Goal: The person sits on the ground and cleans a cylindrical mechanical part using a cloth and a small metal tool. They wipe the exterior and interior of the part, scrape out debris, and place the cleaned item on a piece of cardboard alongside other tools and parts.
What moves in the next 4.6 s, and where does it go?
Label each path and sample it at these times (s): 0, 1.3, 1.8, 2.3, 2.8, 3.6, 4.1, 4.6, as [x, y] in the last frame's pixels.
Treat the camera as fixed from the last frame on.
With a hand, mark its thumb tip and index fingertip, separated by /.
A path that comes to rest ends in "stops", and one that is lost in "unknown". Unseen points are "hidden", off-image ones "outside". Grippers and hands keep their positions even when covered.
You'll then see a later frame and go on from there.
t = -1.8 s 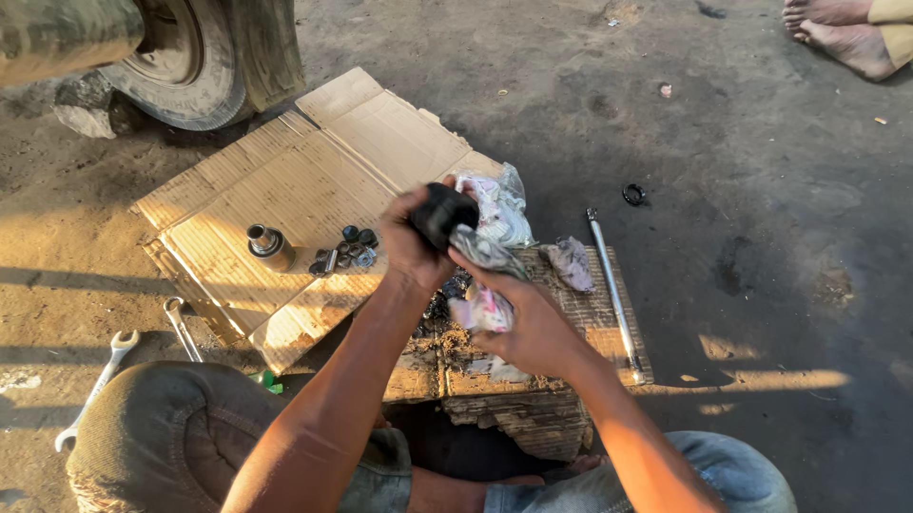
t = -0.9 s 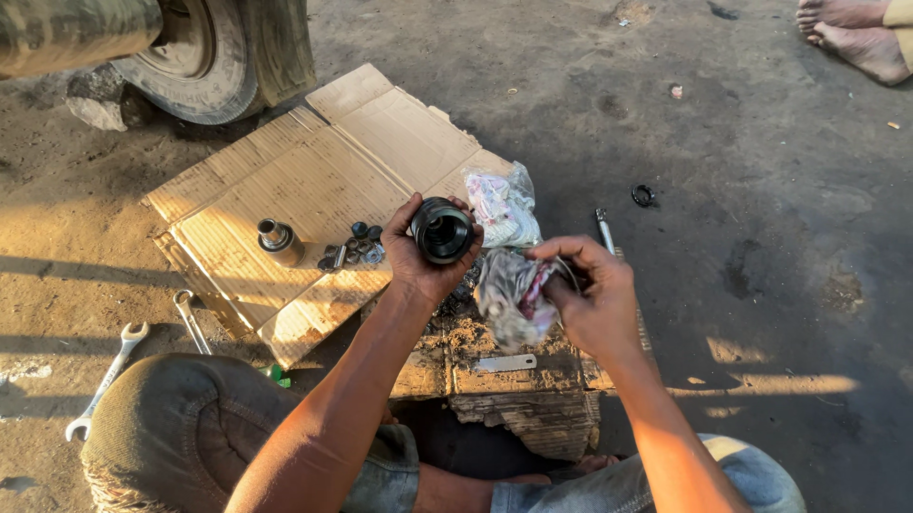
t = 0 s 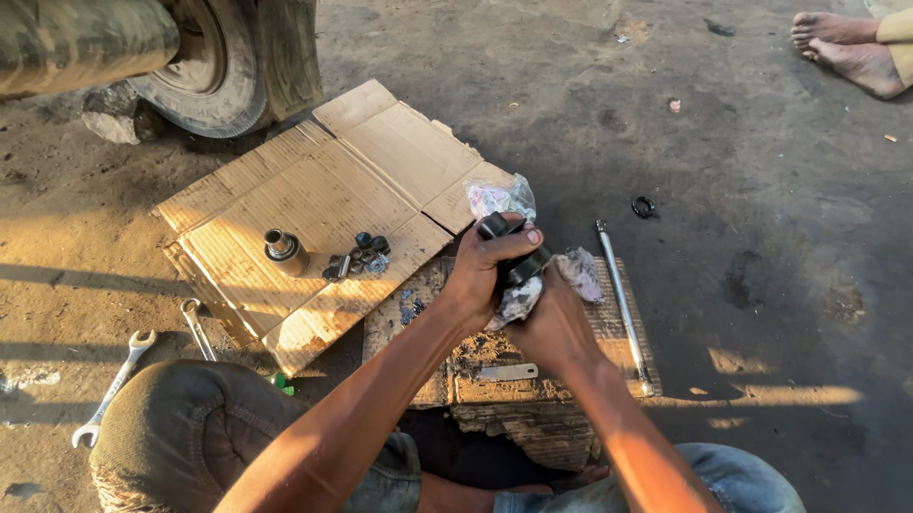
black ribbed rubber boot: [515, 248] [501, 251] [525, 241] [501, 249] [496, 248] [496, 251] [435, 223] [443, 231]
white and pink floral cloth: [518, 299] [513, 302] [535, 314] [516, 321] [521, 312] [514, 315] [528, 304] [539, 297]
left hand: [534, 237]/[527, 227] [519, 193]/[511, 221] [530, 206]/[550, 216] [494, 241]/[532, 238] [495, 227]/[513, 228] [455, 206]/[469, 212] [418, 184]/[454, 198] [430, 190]/[441, 192]
right hand: [509, 313]/[513, 260] [510, 309]/[503, 306] [521, 285]/[512, 279] [516, 291]/[490, 302] [526, 273]/[493, 291] [518, 304]/[495, 292] [535, 299]/[520, 282] [540, 314]/[529, 273]

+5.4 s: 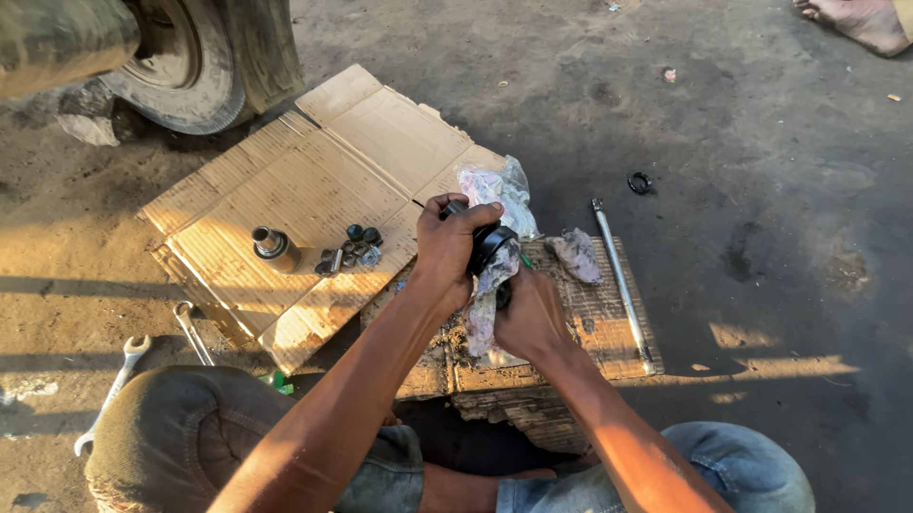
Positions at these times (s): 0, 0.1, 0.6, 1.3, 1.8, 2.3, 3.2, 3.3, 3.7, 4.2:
black ribbed rubber boot: [485, 242] [486, 243] [503, 226] [511, 235] [447, 210] [439, 221] [493, 260] [492, 262] [494, 248] [478, 258]
white and pink floral cloth: [489, 292] [489, 293] [514, 310] [499, 301] [541, 291] [541, 288] [508, 279] [502, 283] [515, 341] [489, 353]
left hand: [496, 206]/[465, 197] [494, 206]/[463, 194] [511, 207]/[512, 208] [524, 198]/[519, 191] [422, 173]/[448, 174] [414, 183]/[443, 178] [507, 227]/[483, 204] [508, 232]/[486, 205] [502, 232]/[511, 194] [491, 233]/[493, 213]
right hand: [493, 289]/[497, 278] [504, 292]/[503, 284] [489, 299]/[491, 289] [498, 279]/[493, 264] [544, 299]/[526, 279] [551, 297]/[531, 271] [502, 308]/[512, 297] [497, 317]/[503, 302] [513, 304]/[490, 288] [489, 320]/[482, 280]

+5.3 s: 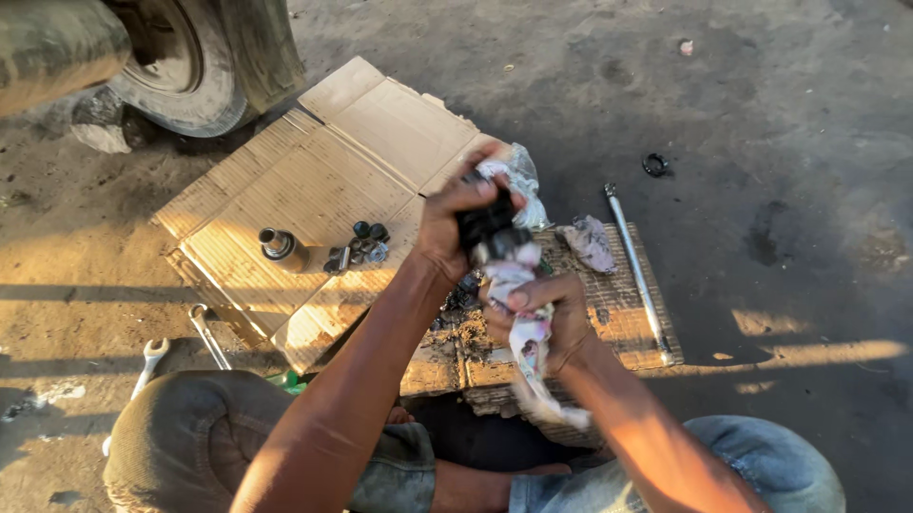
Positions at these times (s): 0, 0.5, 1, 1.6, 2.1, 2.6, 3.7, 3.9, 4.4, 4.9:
black ribbed rubber boot: [489, 224] [417, 211] [436, 216] [440, 221] [460, 235] [465, 245] [408, 229] [404, 231] [411, 234] [415, 238]
white and pink floral cloth: [525, 321] [562, 295] [540, 270] [550, 331] [550, 344] [519, 345] [544, 368] [547, 361] [547, 362] [541, 367]
left hand: [488, 191]/[491, 157] [379, 169]/[418, 177] [403, 186]/[439, 186] [420, 185]/[445, 195] [461, 194]/[465, 222] [474, 200]/[475, 222] [394, 189]/[410, 214] [385, 192]/[401, 217] [394, 195]/[410, 218] [400, 199]/[415, 225]
right hand: [523, 298]/[506, 286] [570, 284]/[550, 259] [547, 300]/[545, 253] [524, 295]/[543, 282] [509, 292]/[471, 241] [497, 291]/[481, 253] [500, 331]/[498, 282] [517, 316]/[526, 286] [519, 310]/[535, 313] [535, 313]/[543, 321]

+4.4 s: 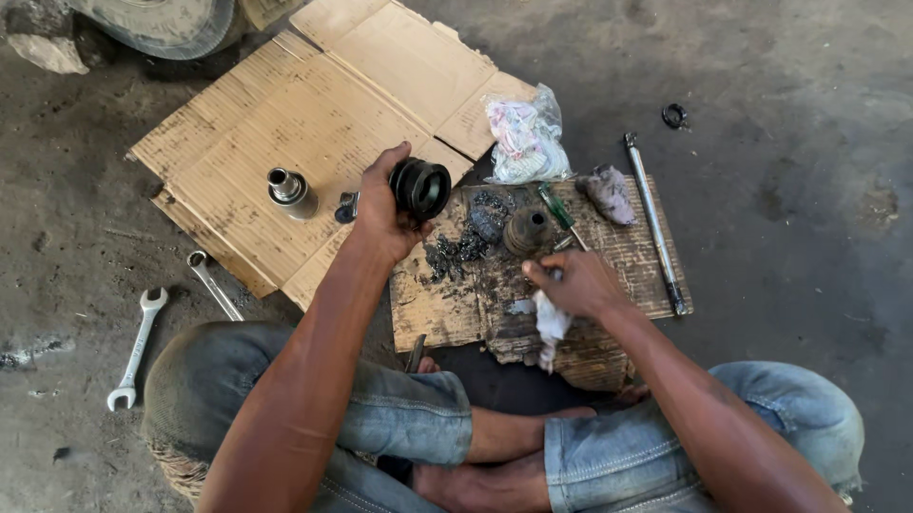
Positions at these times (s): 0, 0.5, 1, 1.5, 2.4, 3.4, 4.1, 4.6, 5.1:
black ribbed rubber boot: [419, 188] [423, 193] [427, 194] [433, 197] [458, 212] [458, 211] [426, 177] [431, 195] [436, 198]
white and pink floral cloth: [549, 322] [539, 326] [606, 302] [619, 247] [584, 220] [516, 300] [559, 303] [644, 277] [629, 263]
left hand: [403, 144]/[418, 171] [409, 149]/[423, 179] [411, 151]/[424, 178] [417, 159]/[428, 182] [449, 170]/[463, 195] [451, 169]/[462, 184] [394, 162]/[423, 159] [401, 168]/[424, 175] [413, 172]/[429, 175]
right hand: [524, 270]/[537, 273] [536, 274]/[542, 281] [582, 261]/[594, 250] [603, 209]/[604, 203] [520, 238]/[471, 213] [501, 261]/[479, 215] [528, 261]/[521, 207] [624, 230]/[626, 218] [608, 221]/[613, 212]

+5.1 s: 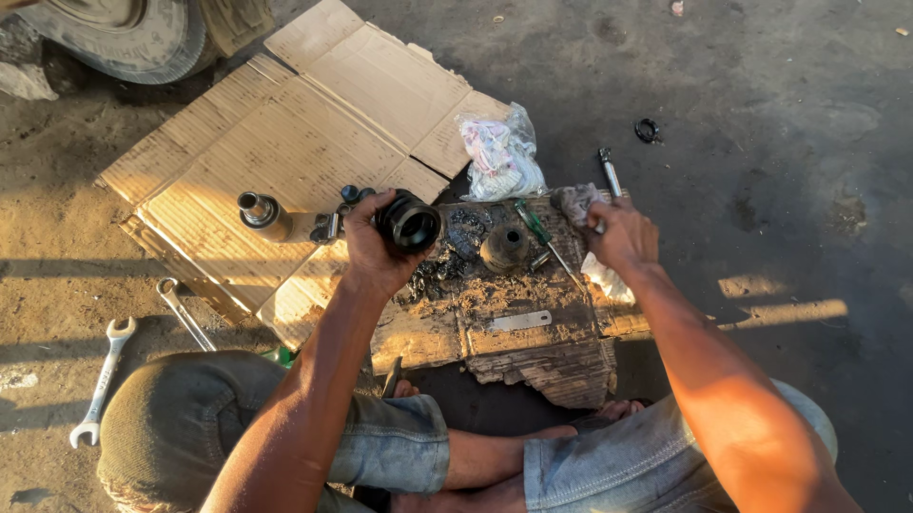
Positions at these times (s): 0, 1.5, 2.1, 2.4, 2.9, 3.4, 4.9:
black ribbed rubber boot: [408, 224] [310, 166] stops
white and pink floral cloth: [608, 278] [575, 216] [675, 311] [662, 317] stops
dirty brownish rubber boot: [505, 247] [505, 247] [495, 242] [501, 242] [459, 232] [459, 227] [478, 234]
flat metal scraper blade: [521, 321] [521, 321] [521, 321] [521, 321] [535, 274] [551, 224] [524, 205]
left hand: [388, 194]/[405, 196] [335, 170]/[292, 139] [498, 275]/[478, 223] [487, 232]/[479, 231] [425, 202]/[456, 219] [477, 259]/[462, 214] [487, 276]/[483, 227]
right hand: [588, 233]/[593, 223] [603, 192]/[618, 164] [632, 281]/[623, 255] [563, 301]/[557, 272] [531, 328]/[537, 317] [566, 215]/[555, 211] [508, 222]/[506, 220]

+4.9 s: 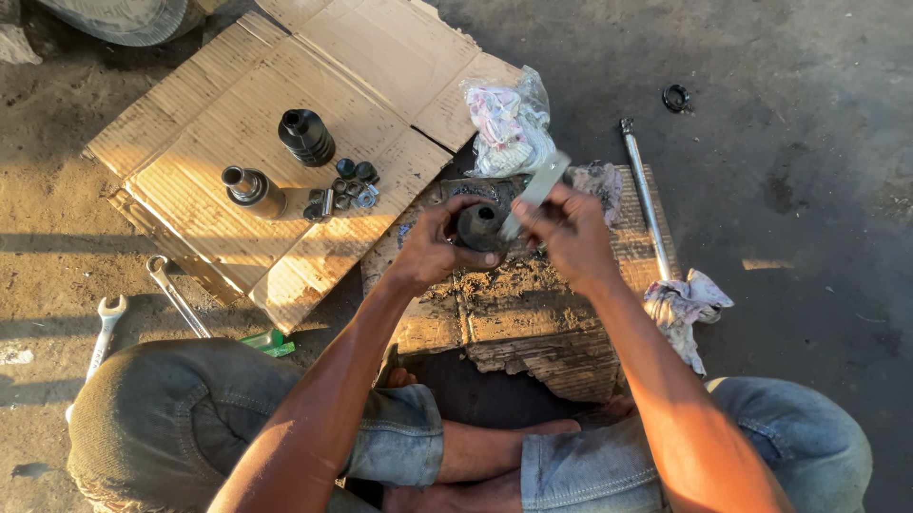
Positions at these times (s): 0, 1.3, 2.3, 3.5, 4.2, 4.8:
left hand: [496, 266]/[494, 214] [512, 263]/[481, 211] [519, 259]/[477, 211] [521, 261]/[466, 216] [516, 273]/[501, 232] [515, 259]/[478, 211]

